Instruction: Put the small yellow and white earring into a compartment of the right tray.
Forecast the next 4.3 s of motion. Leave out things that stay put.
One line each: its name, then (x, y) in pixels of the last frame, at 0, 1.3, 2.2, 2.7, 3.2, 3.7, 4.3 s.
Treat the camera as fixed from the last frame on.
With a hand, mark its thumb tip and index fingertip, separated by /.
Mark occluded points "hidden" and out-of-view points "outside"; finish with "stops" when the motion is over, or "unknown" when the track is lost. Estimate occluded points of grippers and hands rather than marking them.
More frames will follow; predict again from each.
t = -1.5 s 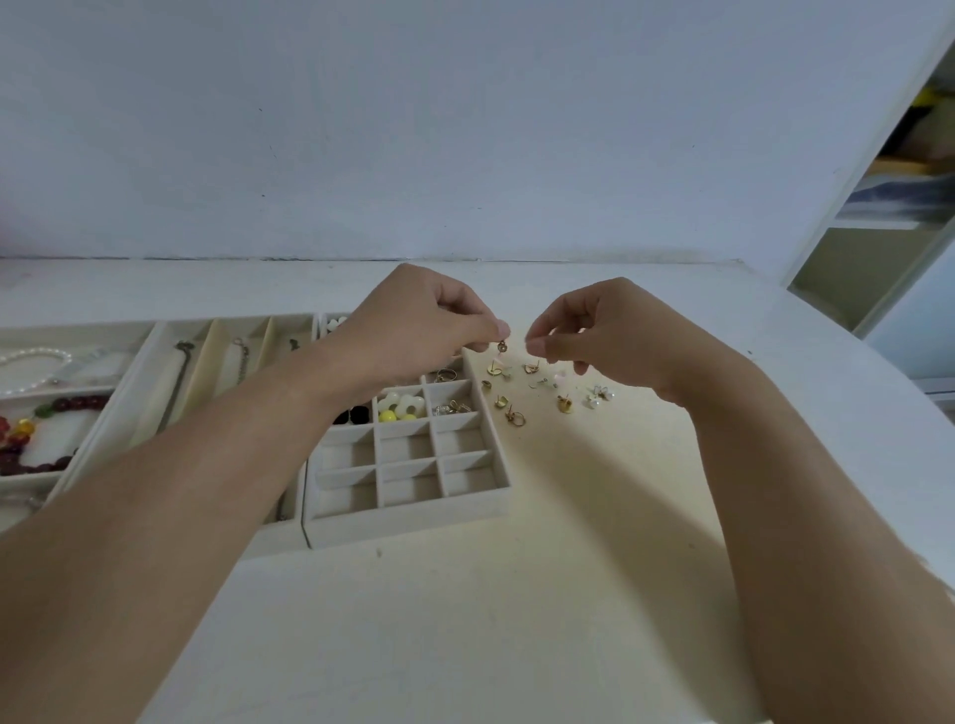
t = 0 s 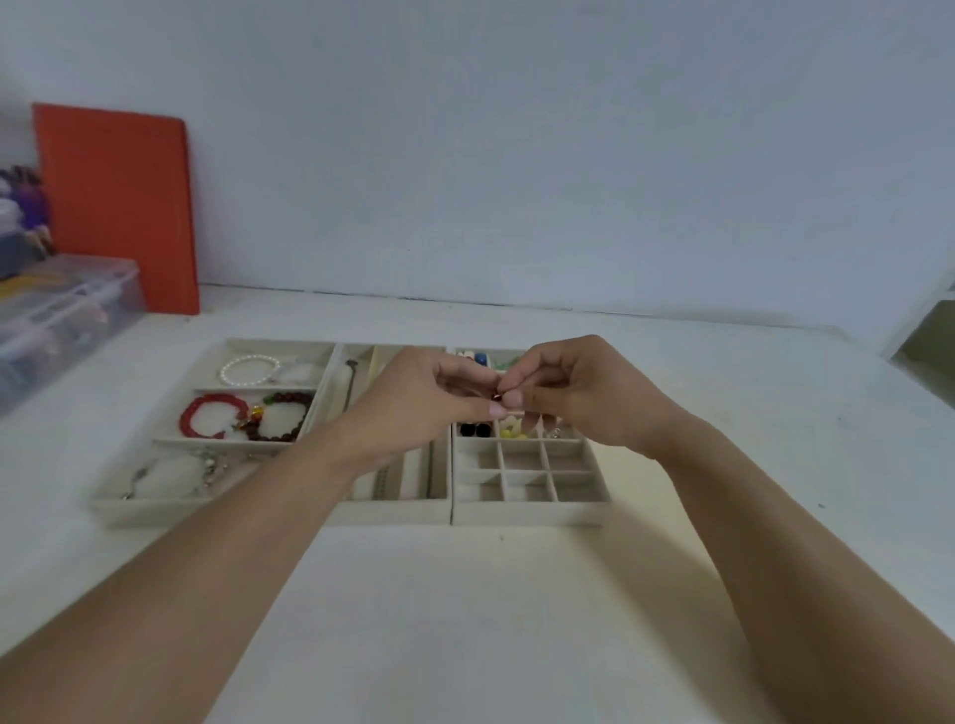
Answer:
gold ring earring with black bead: (500, 396) (468, 448) (465, 461) stops
gold ring earring with black bead: (494, 399) (449, 358) (454, 365) (456, 367) (460, 375) (477, 391) (477, 398)
left hand: (503, 420)/(506, 385) (443, 363)/(449, 357) (446, 368)/(453, 363) (446, 372)/(454, 369) (462, 391)/(457, 379) (476, 404)/(468, 387) (472, 386)/(472, 388)
right hand: (512, 400)/(510, 395) (477, 446)/(471, 448) (464, 448)/(455, 451) (454, 442)/(450, 439) (484, 378)/(494, 377) (482, 394)/(487, 400) (477, 408)/(484, 398)

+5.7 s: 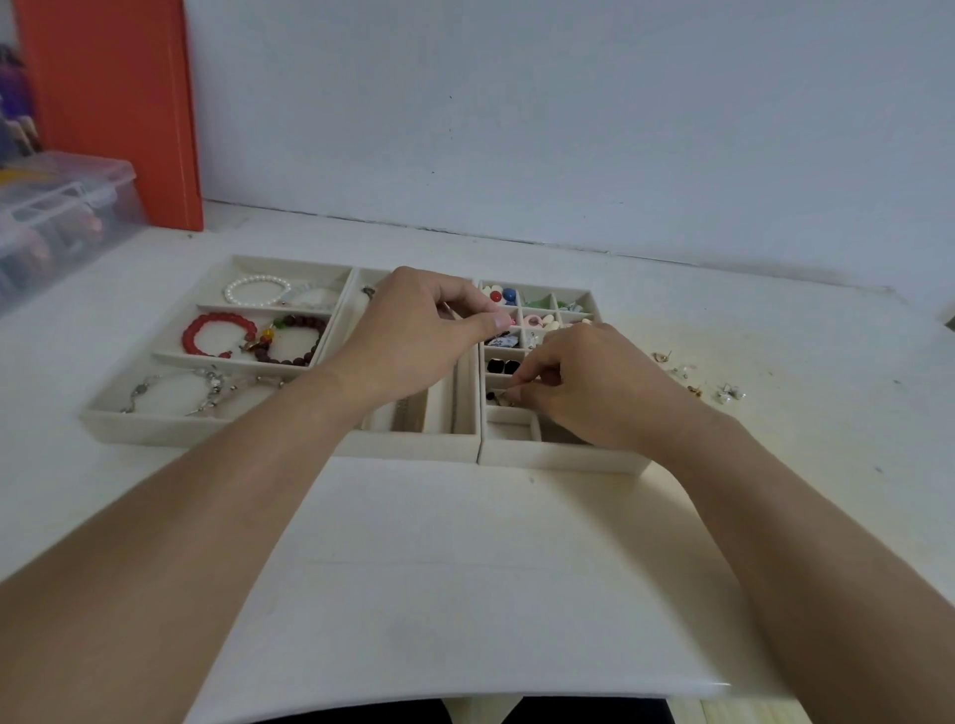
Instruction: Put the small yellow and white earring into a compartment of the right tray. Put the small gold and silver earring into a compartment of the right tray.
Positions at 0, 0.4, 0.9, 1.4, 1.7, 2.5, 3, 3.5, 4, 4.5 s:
round black and gold earring: hidden hidden hidden hidden hidden (654, 295) (634, 316) (625, 310) (625, 317) (625, 320)
round black and gold earring: (695, 391) (695, 391) (695, 391) (695, 391) (695, 391) (695, 391) (690, 391) (666, 380) (636, 381) (643, 379)
left hand: (509, 315)/(506, 321) (504, 307)/(496, 318) (521, 312)/(526, 321) (631, 319)/(633, 316) (610, 312)/(615, 307) (670, 307)/(657, 303) (636, 327)/(624, 314) (626, 322)/(637, 316) (628, 327)/(633, 320) (629, 330)/(638, 319)
right hand: (506, 385)/(508, 389) (501, 383)/(503, 388) (601, 320)/(603, 331) (656, 358)/(646, 341) (633, 354)/(619, 345) (669, 305)/(656, 306) (682, 401)/(683, 387) (683, 372)/(670, 375) (644, 388)/(640, 374) (676, 353)/(667, 358)

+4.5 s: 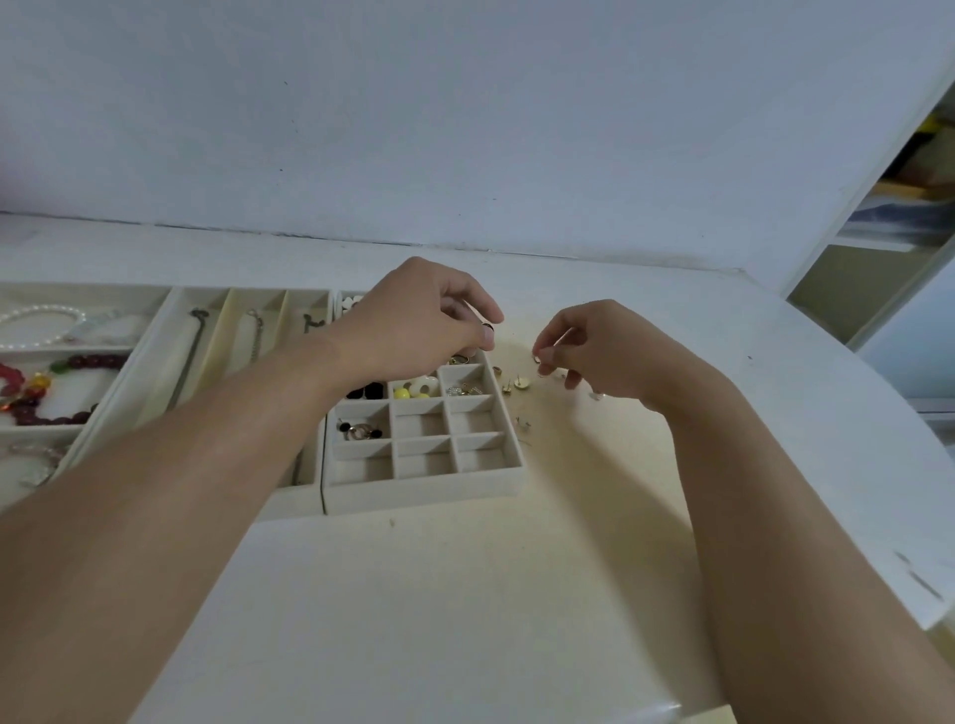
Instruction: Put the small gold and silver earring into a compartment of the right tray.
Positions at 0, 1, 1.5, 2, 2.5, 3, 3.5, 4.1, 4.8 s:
round black and gold earring: (488, 327) (474, 334) (447, 379) (418, 419) (405, 429) stops
round black and gold earring: (521, 384) (509, 380) (518, 380) (476, 354) (444, 397) (425, 422) (423, 423) (426, 427) (435, 424)
left hand: (493, 337)/(501, 324) (469, 344)/(475, 332) (450, 390)/(454, 377) (429, 419)/(433, 411) (419, 420)/(425, 404) (408, 409)/(414, 410) (415, 422)/(407, 406) (412, 420)/(413, 405) (439, 341)/(440, 342)
right hand: (550, 353)/(542, 360) (512, 374)/(519, 378) (513, 366)/(530, 382) (479, 350)/(484, 356) (449, 392)/(450, 390) (432, 414)/(429, 418) (431, 414)/(424, 415) (437, 410)/(420, 422) (498, 321)/(496, 332)

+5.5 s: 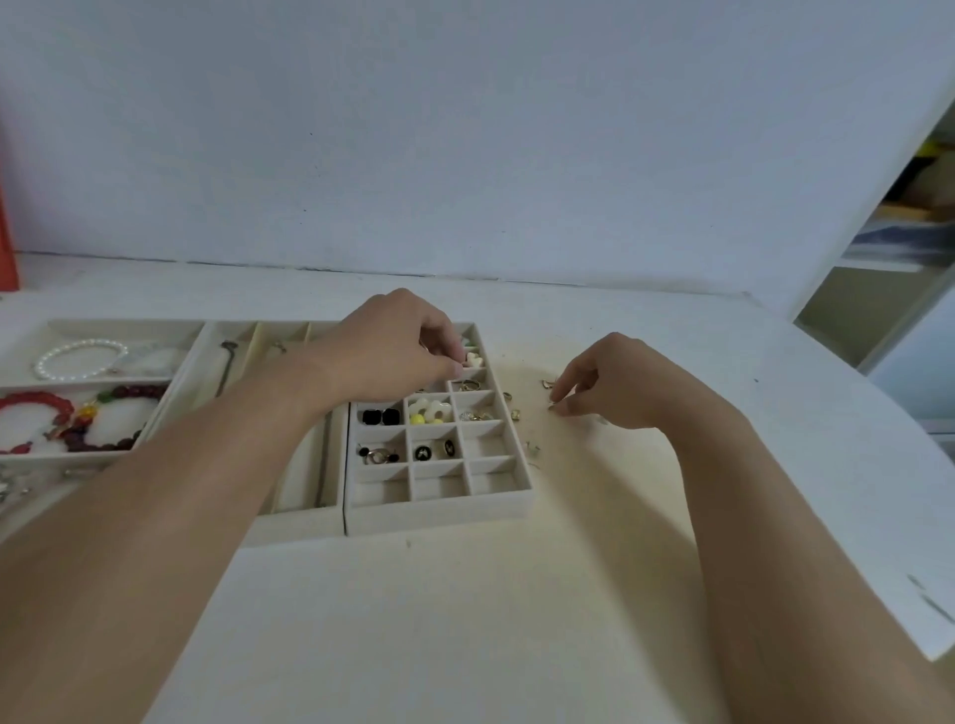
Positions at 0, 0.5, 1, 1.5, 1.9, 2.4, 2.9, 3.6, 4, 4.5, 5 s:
small gold and white earring: (552, 405) (520, 362) (510, 350) (489, 344) hidden hidden hidden hidden hidden hidden hidden
small gold and white earring: (546, 385) (546, 385) (546, 385) (546, 385) (544, 380) (490, 354) (494, 362) (488, 358) (486, 431) (472, 448) (474, 449)
left hand: (467, 371)/(463, 368) (491, 355)/(489, 369) (509, 343)/(508, 351) (478, 341)/(477, 341) (463, 349)/(499, 359) (494, 360)/(489, 361) (492, 364)/(490, 362) (493, 357)/(485, 366) (450, 331)/(467, 326) (458, 344)/(466, 338) (435, 341)/(444, 335)
right hand: (557, 408)/(552, 400) (533, 360)/(527, 360) (512, 361)/(529, 344) (555, 372)/(560, 371) (548, 376)/(547, 381) (504, 354)/(503, 367) (504, 359)/(496, 373) (494, 353)/(498, 367) (487, 423)/(496, 426) (473, 438)/(477, 441) (487, 347)/(487, 353)

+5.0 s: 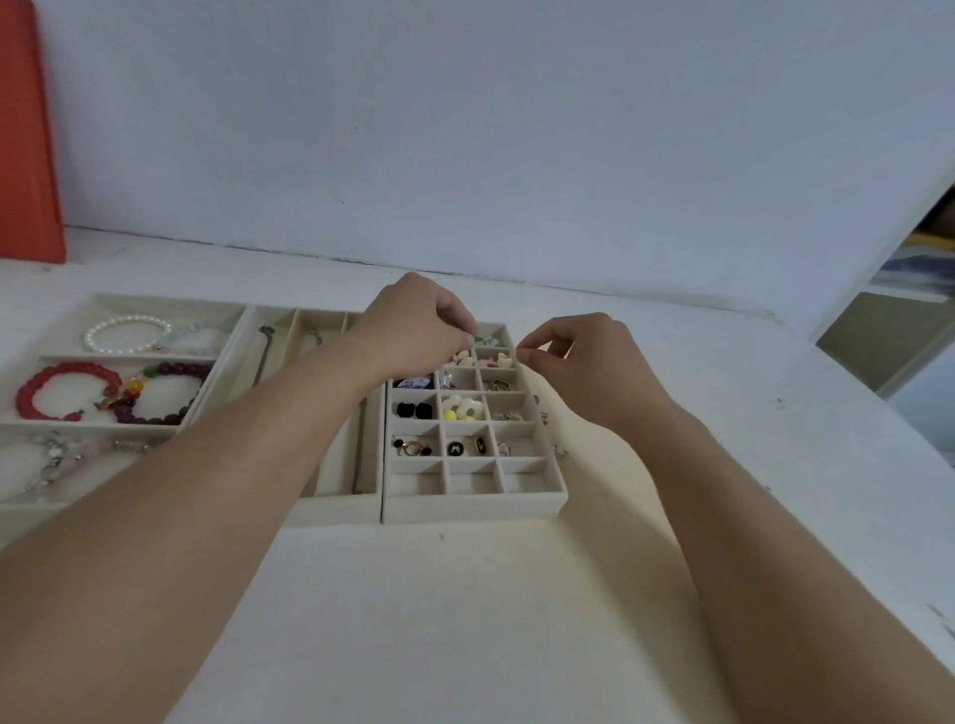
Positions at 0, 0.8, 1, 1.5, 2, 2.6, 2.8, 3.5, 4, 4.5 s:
left hand: (471, 339)/(480, 333) (441, 333)/(460, 329) (440, 334)/(462, 332) (445, 341)/(466, 344) (441, 336)/(466, 336) (471, 365)/(501, 352) (458, 363)/(502, 351) (447, 367)/(499, 353) stops
right hand: (521, 348)/(521, 354) (499, 340)/(500, 341) (499, 327)/(494, 329) (495, 349)/(491, 347) (495, 324)/(492, 326) (491, 359)/(494, 335) (499, 353)/(492, 333) (504, 343)/(501, 348) (495, 343)/(502, 344) (509, 345)/(508, 330)

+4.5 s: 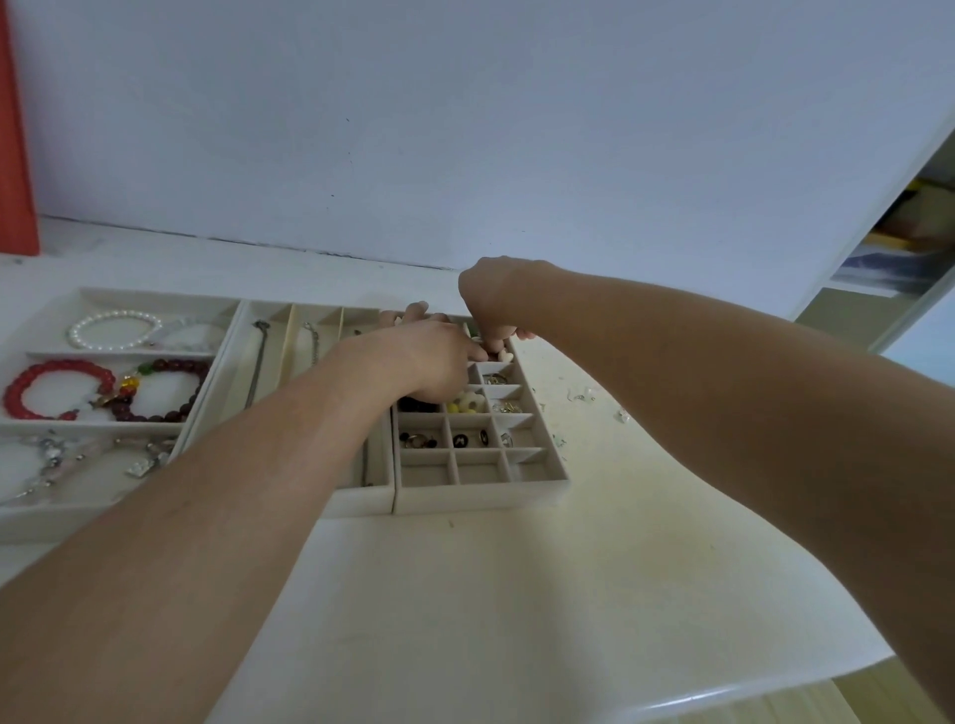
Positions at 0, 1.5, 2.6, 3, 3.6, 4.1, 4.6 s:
small gold and white earring: hidden (533, 371) (513, 437) (520, 441) stops
small gold and silver earring: (560, 440) (560, 440) (560, 440) (560, 440) (559, 442) (566, 367) (587, 337)
left hand: (445, 363)/(497, 348) (525, 351)/(523, 359) (499, 376)/(498, 378) (497, 366)/(501, 366) (514, 366)/(516, 366) (553, 395)/(557, 379) (578, 385)/(578, 368)
right hand: (505, 340)/(505, 326) (540, 366)/(544, 372) (518, 429)/(520, 437) (554, 370)/(557, 381) (559, 448)/(555, 438) (575, 365)/(570, 374) (596, 341)/(579, 340)

